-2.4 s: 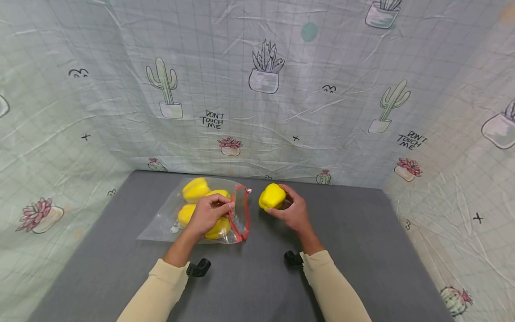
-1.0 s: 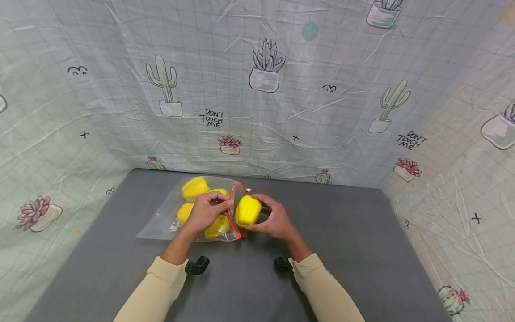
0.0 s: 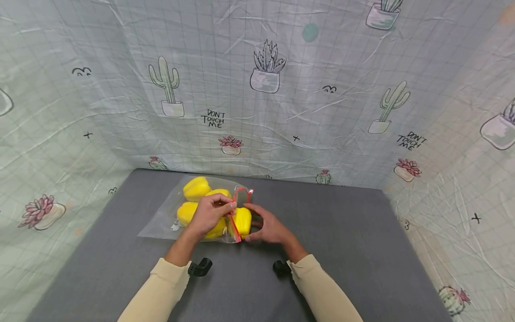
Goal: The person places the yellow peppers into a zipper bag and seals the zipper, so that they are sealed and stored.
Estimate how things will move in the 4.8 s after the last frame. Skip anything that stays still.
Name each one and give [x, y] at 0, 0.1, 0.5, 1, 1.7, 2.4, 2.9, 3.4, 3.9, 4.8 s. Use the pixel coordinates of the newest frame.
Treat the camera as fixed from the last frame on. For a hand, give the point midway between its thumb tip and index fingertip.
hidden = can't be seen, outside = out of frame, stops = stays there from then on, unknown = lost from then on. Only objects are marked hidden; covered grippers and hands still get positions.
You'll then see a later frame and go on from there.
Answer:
yellow bell pepper: [241, 221] [241, 220] [238, 219] [237, 218] [232, 218] [234, 212] stops
left hand: [234, 206] [234, 206] [235, 205] [236, 205] [239, 202] [243, 208] [246, 214] [247, 216] [246, 178] [247, 182]
right hand: [242, 222] [243, 221] [239, 219] [239, 218] [237, 216] [245, 213] [255, 199] [251, 193] [248, 190] [247, 184]

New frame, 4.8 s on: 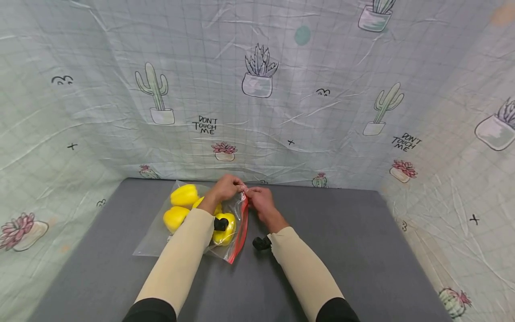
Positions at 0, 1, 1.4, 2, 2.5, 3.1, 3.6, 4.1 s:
left hand: [242, 189] [242, 183] [241, 181] [241, 181] [240, 179] [238, 177] stops
right hand: [242, 191] [243, 202] [244, 207] [244, 211] [244, 214] [244, 219] [247, 221] [246, 231]

